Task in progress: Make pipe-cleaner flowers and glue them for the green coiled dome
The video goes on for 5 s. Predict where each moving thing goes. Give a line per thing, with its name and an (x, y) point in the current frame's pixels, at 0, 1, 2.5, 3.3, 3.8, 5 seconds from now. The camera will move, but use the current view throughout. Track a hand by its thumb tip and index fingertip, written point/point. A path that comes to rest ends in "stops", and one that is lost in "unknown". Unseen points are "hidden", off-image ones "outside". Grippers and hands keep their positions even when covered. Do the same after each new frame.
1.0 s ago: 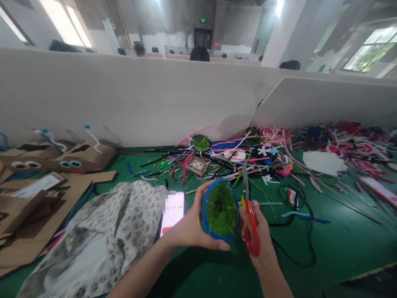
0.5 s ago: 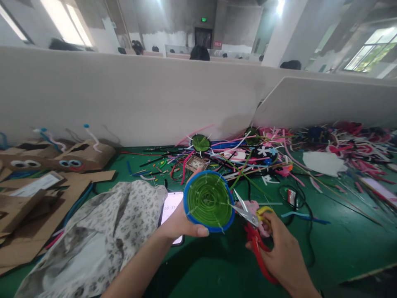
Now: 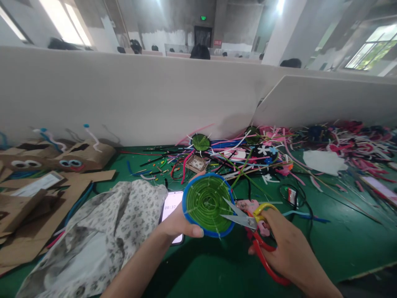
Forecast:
green coiled dome with blue rim: (209, 205) (210, 193) (200, 190) (191, 183) (195, 183) (206, 193)
scissors with red and yellow handles: (257, 228) (246, 212) (243, 214) (233, 204) (243, 180) (239, 199)
left hand: (202, 236)/(208, 174) (211, 197)/(205, 179) (217, 210)/(183, 177) (205, 188)/(178, 174) (204, 200)/(183, 164) (193, 177)/(210, 190)
right hand: (251, 241)/(255, 219) (249, 213)/(248, 212) (240, 216)/(245, 211) (234, 202)/(236, 202) (237, 185)/(244, 177) (240, 201)/(243, 196)

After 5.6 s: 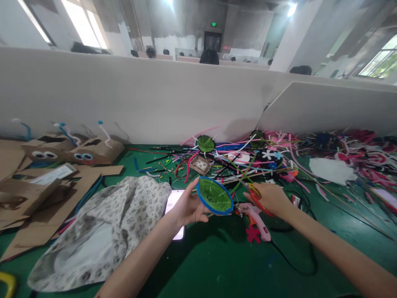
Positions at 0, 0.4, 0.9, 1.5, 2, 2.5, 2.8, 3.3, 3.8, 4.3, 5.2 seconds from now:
green coiled dome with blue rim: (215, 196) (219, 210) (215, 196) (213, 207) (212, 211) (211, 209) (210, 204) (213, 207) (216, 218) (221, 225) (224, 225)
scissors with red and yellow handles: (250, 193) (244, 190) (248, 198) (250, 202) (247, 207) (246, 208) (251, 196) (279, 196) (286, 202) stops
left hand: (199, 179)/(218, 192) (204, 184)/(226, 201) (210, 190)/(220, 194) (199, 181)/(215, 196) (203, 184)/(218, 202) (199, 182)/(209, 210) (199, 181)/(207, 209) (201, 181)/(216, 203) (213, 208)/(218, 211) (214, 220)/(211, 217) (211, 220)/(212, 219)
right hand: (248, 193)/(254, 195) (227, 196)/(236, 197) (229, 193)/(237, 199) (244, 216)/(248, 200) (245, 219)/(247, 199) (247, 211)/(247, 209) (250, 197)/(252, 198) (280, 200)/(282, 193) (235, 226)/(232, 238) (233, 227)/(238, 221) (241, 216)/(241, 209)

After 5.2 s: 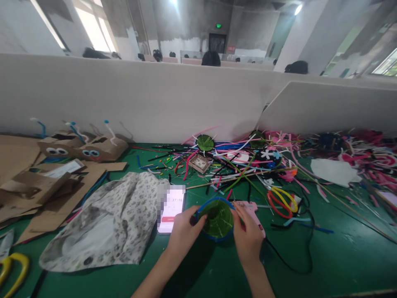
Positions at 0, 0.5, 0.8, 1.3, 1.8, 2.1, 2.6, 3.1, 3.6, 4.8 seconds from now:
green coiled dome with blue rim: (216, 219) (202, 217) (197, 220) (210, 229) (212, 236) (205, 230) (211, 233) (212, 235) (203, 230) (198, 222)
pink glue gun: (251, 213) (251, 213) (251, 213) (251, 213) (251, 213) (251, 213) (251, 213) (251, 213) (251, 213) (262, 210)
left hand: (205, 215)/(206, 214) (192, 214)/(193, 212) (187, 218)/(186, 215) (191, 228)/(188, 209) (210, 241)/(208, 229) (204, 232)/(202, 223) (208, 235)/(207, 227) (211, 237)/(209, 227) (204, 236)/(200, 223) (205, 235)/(199, 218)
right hand: (234, 212)/(234, 204) (315, 246)/(321, 237) (297, 252)/(304, 242) (226, 233)/(229, 218) (229, 234)/(230, 228) (235, 234)/(236, 228) (239, 224)/(238, 227) (224, 235)/(225, 240) (269, 224)/(276, 225) (258, 215)/(272, 214)

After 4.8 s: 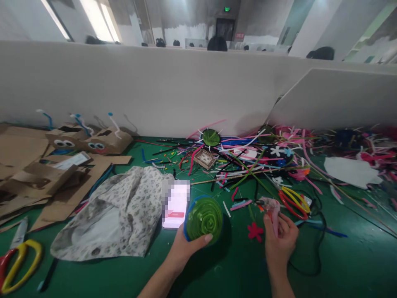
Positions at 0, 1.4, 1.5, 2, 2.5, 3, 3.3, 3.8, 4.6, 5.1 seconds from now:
green coiled dome with blue rim: (204, 221) hidden hidden hidden hidden (202, 253) (202, 253) (201, 255) (214, 237) (211, 242)
pink glue gun: (272, 211) (257, 206) stops
left hand: (210, 234)/(204, 216) (207, 273)/(213, 273) (226, 266)/(228, 257) (235, 217)/(239, 208) (239, 229)/(243, 229) (197, 218)/(199, 206) (193, 251)/(195, 232) (204, 265)/(210, 247) (226, 264)/(230, 251) (204, 258)/(211, 245)

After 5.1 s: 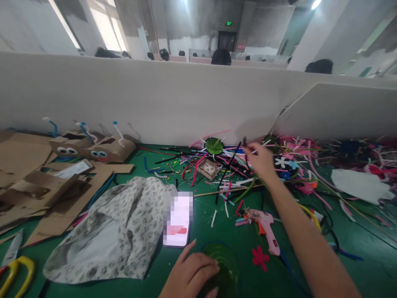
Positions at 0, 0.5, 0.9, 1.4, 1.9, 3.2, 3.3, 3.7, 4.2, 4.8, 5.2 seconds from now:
black pipe cleaner: (246, 149) (270, 131) outside outside (290, 257) (275, 249) (273, 249) (277, 238) (279, 237) (275, 240) (267, 240)
left hand: (210, 285)/(218, 270) (211, 288)/(220, 281) (210, 272)/outside (222, 241)/(217, 262) (232, 207)/(222, 225) (220, 199)/(214, 216) (221, 200)/(215, 217) (223, 218)/(205, 224) (224, 210)/(210, 221) (225, 228)/(206, 233) (225, 219)/(218, 235)
right hand: (250, 144)/(249, 146) (281, 159)/(268, 151) (235, 288)/(224, 280) (233, 271)/(225, 263) (240, 223)/(238, 226) (229, 219)/(226, 212) (227, 220)/(224, 213) (232, 219)/(226, 218) (234, 221)/(229, 220) (236, 223)/(230, 220) (239, 226)/(234, 218)

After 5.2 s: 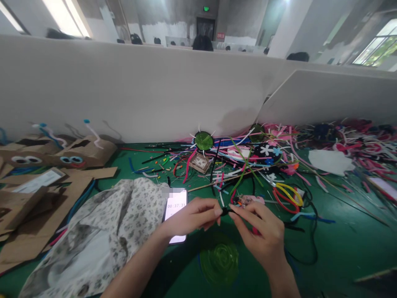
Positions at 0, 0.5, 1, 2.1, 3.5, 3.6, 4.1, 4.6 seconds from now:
black pipe cleaner: (264, 222) (259, 227) (280, 247) (285, 240) (225, 206) (225, 208) (231, 211) (230, 211)
left hand: (223, 209)/(217, 225) (232, 212)/(225, 228) (228, 209)/(226, 225) (228, 212)/(218, 227) (229, 207)/(221, 221) (230, 208)/(219, 222) (232, 211)/(222, 226) (231, 212)/(220, 225)
right hand: (237, 213)/(231, 206) (238, 215)/(236, 211) (239, 225)/(230, 204) (237, 227)/(235, 228) (241, 225)/(227, 221) (241, 227)/(226, 223) (240, 223)/(240, 224) (241, 224)/(252, 236)

